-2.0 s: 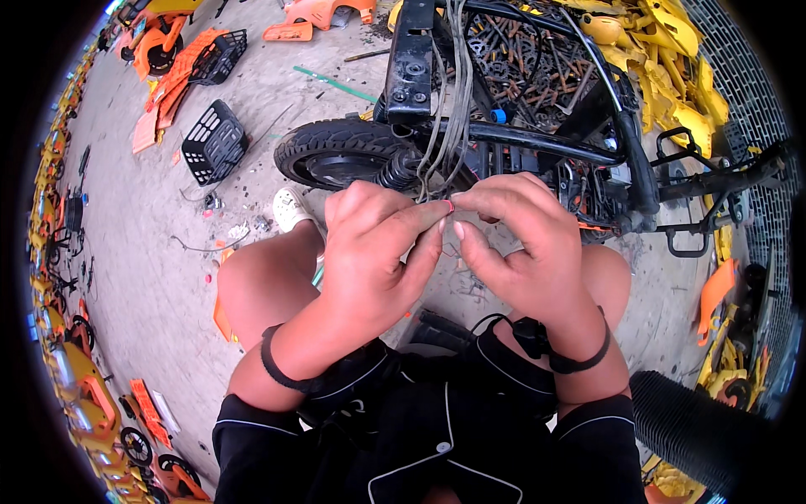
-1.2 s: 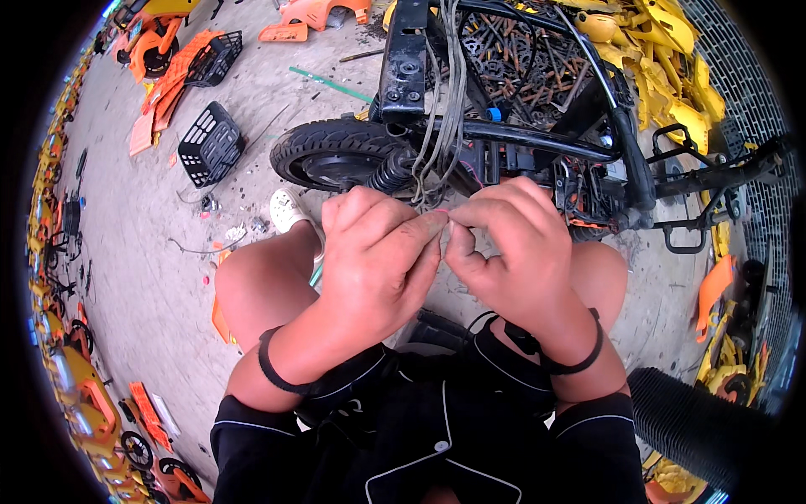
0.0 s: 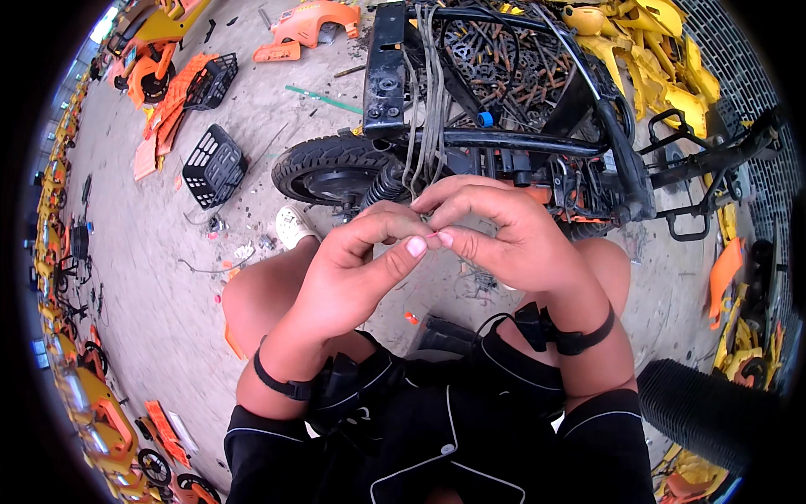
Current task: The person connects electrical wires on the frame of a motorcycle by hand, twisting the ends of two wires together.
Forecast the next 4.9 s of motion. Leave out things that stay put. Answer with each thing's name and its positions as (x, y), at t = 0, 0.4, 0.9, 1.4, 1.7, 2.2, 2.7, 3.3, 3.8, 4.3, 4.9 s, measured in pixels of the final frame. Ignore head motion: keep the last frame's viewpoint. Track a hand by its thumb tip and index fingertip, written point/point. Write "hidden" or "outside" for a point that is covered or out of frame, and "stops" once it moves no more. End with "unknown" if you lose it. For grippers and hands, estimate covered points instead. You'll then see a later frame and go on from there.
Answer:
thin red wire: (432, 236) (436, 228) (444, 220) (437, 214) (438, 206) (430, 217) (438, 211) (440, 219) (437, 213) (441, 216) (440, 219)
left hand: (422, 250)/(432, 243) (415, 240)/(431, 247) (416, 244)/(434, 247) (419, 243)/(437, 252) (415, 237)/(434, 242) (414, 229)/(429, 229) (433, 238)/(436, 217) (431, 253)/(435, 229) (432, 245)/(437, 217) (432, 251)/(436, 225) (430, 235)/(443, 223)
right hand: (441, 239)/(432, 225) (453, 229)/(448, 227) (466, 205)/(464, 197) (457, 211)/(455, 195) (468, 203)/(471, 193) (461, 207)/(462, 190) (446, 237)/(449, 216) (444, 243)/(451, 228) (447, 238)/(448, 215) (446, 241)/(451, 223) (454, 228)/(446, 199)

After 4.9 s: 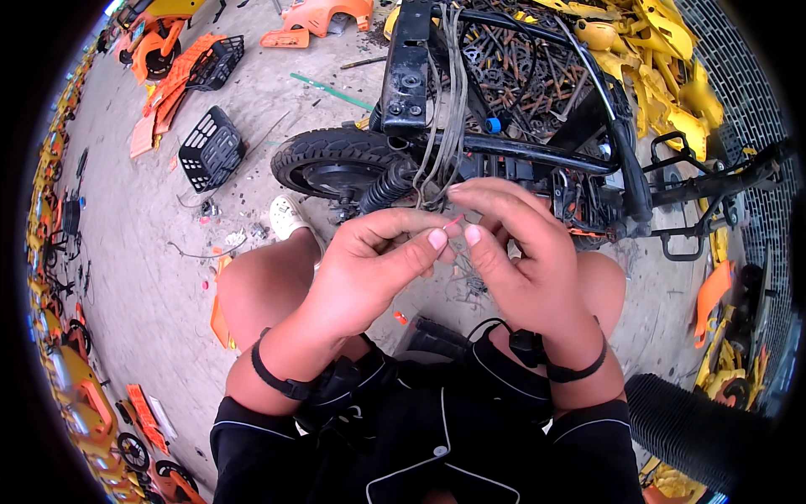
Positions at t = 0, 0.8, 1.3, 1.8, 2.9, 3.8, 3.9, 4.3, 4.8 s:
thin red wire: (452, 223) (450, 235) (430, 212) (439, 212) (441, 221) (438, 223) (438, 226) (444, 234) (443, 223)
left hand: (442, 238)/(454, 227) (446, 257)/(464, 248) (428, 233)/(441, 218) (435, 233)/(443, 218) (435, 243)/(444, 231) (429, 254)/(436, 235) (428, 258)/(438, 239) (432, 263)/(444, 248) (435, 243)/(444, 228)
right hand: (466, 233)/(461, 204) (451, 231)/(445, 217) (457, 225)/(457, 200) (454, 236)/(454, 213) (453, 240)/(453, 225) (447, 244)/(452, 228) (448, 248)/(454, 232) (449, 253)/(458, 235) (452, 237)/(453, 220)

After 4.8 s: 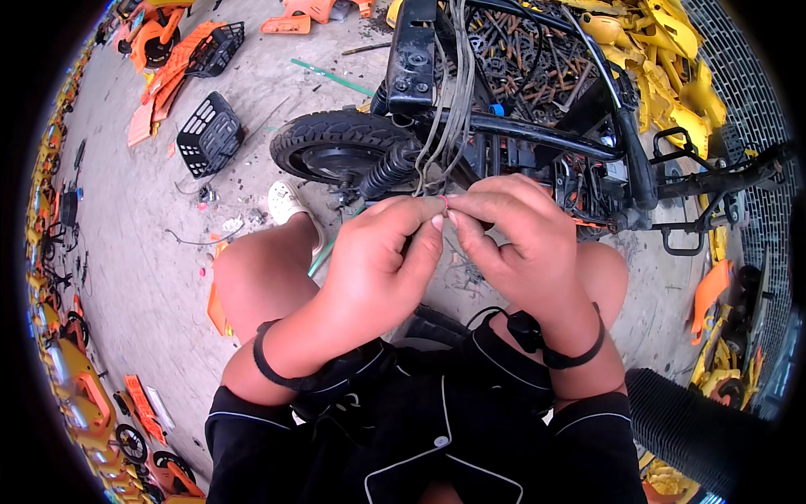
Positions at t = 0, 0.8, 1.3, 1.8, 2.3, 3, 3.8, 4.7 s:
thin red wire: (446, 204) (460, 213) (476, 196) (461, 207) (472, 205) (492, 189) (472, 176) (463, 199)
left hand: (437, 224)/(446, 209) (447, 239)/(456, 220) (466, 221)/(483, 211) (442, 221)/(462, 225) (443, 228)/(455, 236) (420, 213)/(435, 221) (438, 223)/(455, 224) (458, 230)/(465, 215)
right hand: (455, 218)/(456, 201) (471, 225)/(476, 211) (503, 202)/(491, 163) (477, 215)/(467, 197) (510, 194)/(502, 183) (540, 183)/(546, 169) (511, 189)/(517, 178) (475, 227)/(478, 206)

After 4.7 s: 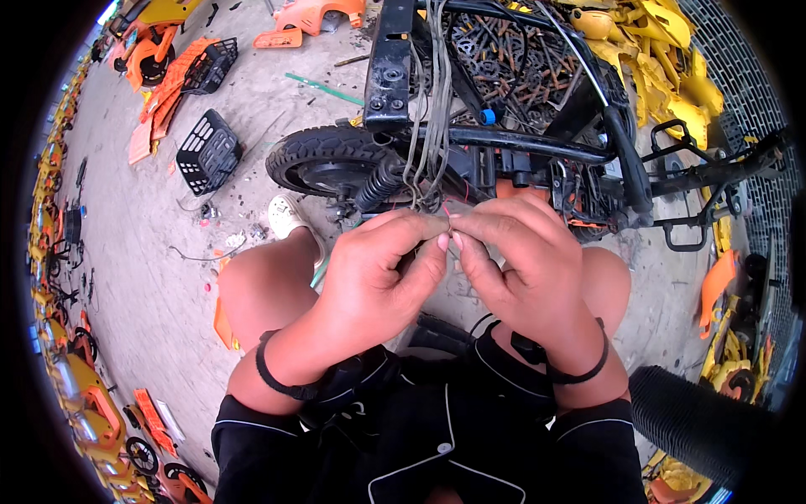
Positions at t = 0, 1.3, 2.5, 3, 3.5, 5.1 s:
thin red wire: (447, 214) (462, 243) (449, 242) (450, 231) (447, 221) (451, 230)
left hand: (444, 245)/(451, 230) (446, 260)/(453, 244) (438, 253)/(439, 242) (438, 250)/(442, 234) (440, 246)/(443, 226) (428, 246)/(433, 226)
right hand: (461, 242)/(462, 221) (467, 241)/(475, 236) (458, 241)/(462, 231) (455, 239)/(458, 227) (452, 236)/(457, 222) (469, 232)/(472, 225)

